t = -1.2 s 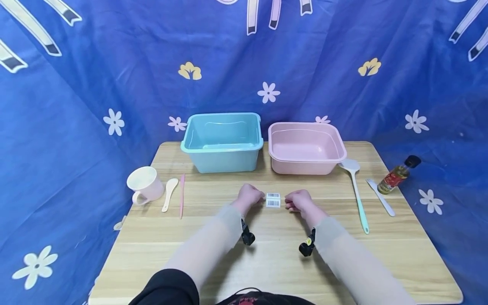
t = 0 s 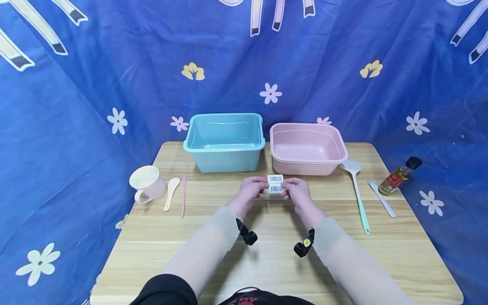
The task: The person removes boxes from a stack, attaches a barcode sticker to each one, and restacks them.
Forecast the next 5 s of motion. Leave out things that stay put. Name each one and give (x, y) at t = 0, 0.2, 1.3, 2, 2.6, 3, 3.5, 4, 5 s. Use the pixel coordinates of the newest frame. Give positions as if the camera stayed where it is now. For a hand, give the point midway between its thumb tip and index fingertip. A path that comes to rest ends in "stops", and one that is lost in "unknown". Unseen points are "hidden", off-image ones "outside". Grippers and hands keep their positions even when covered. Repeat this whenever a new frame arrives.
white barcode sticker: (275, 180) (275, 172) (271, 171) (271, 172) (271, 174) (270, 174) (273, 174) (278, 170) (282, 170)
pale blue sticker backing paper: (275, 185) (275, 177) (271, 177) (271, 177) (271, 180) (269, 181) (270, 179) stops
left hand: (257, 184) (257, 178) (258, 174) (258, 176) (258, 175) (257, 176) (255, 176) (253, 177) (249, 179)
right hand: (269, 184) (270, 177) (259, 173) (259, 173) (259, 174) (260, 175) (265, 173) (270, 170) (278, 169)

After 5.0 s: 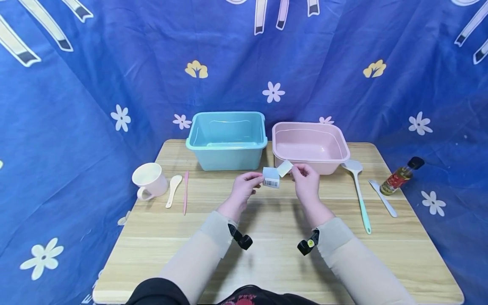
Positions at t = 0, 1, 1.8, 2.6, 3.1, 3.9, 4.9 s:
white barcode sticker: (284, 169) (287, 172) (279, 173) (271, 175) (270, 175) (242, 179) (227, 167)
white barcode sticker: (271, 183) (269, 205) (268, 205) (268, 205) (268, 205) (268, 205) hidden
pale blue sticker backing paper: (271, 175) (268, 199) (267, 201) (267, 201) (267, 201) (267, 201) hidden
left hand: (251, 177) (251, 200) (249, 175) (257, 176) (250, 179) (224, 181) (212, 169)
right hand: (280, 167) (283, 171) (273, 172) (261, 179) (267, 170) (236, 181) (219, 171)

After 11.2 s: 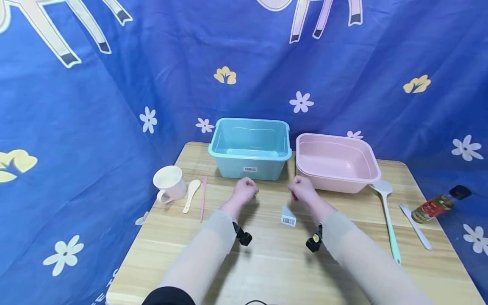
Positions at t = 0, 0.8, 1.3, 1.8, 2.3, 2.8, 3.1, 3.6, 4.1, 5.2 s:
white barcode sticker: (288, 220) (291, 221) (295, 209) (293, 200) (291, 199) (291, 199) (292, 200) (292, 201) (297, 200) (314, 198)
pale blue sticker backing paper: (287, 214) (289, 216) (293, 203) (291, 193) (287, 193) (286, 194) (286, 194) (286, 193) (286, 191) (291, 215)
left hand: (245, 190) (270, 219) (273, 206) (273, 197) (274, 197) (275, 199) (275, 199) (275, 200) (269, 197) (273, 214)
right hand: (277, 190) (284, 222) (288, 205) (280, 200) (275, 198) (276, 199) (277, 199) (280, 199) (289, 198) (310, 198)

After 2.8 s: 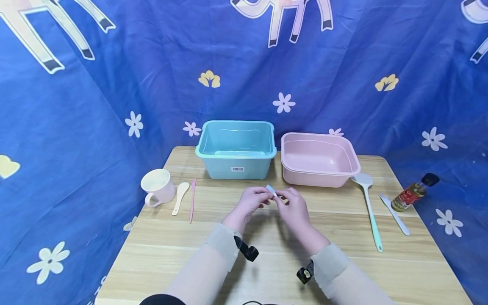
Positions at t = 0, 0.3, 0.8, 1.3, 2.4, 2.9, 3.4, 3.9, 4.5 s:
white barcode sticker: (275, 194) (276, 194) (277, 196) (281, 194) (298, 193) (296, 193) (293, 193) (290, 195) (288, 194)
pale blue sticker backing paper: (271, 190) (271, 190) (271, 189) (271, 187) (278, 211) (268, 211) (268, 212) hidden hidden
left hand: (261, 195) (262, 196) (261, 196) (255, 193) (260, 211) (249, 211) (260, 196) (278, 202) (274, 197)
right hand: (262, 195) (262, 195) (266, 194) (274, 194) (294, 193) (293, 194) (290, 194) (281, 195) (277, 195)

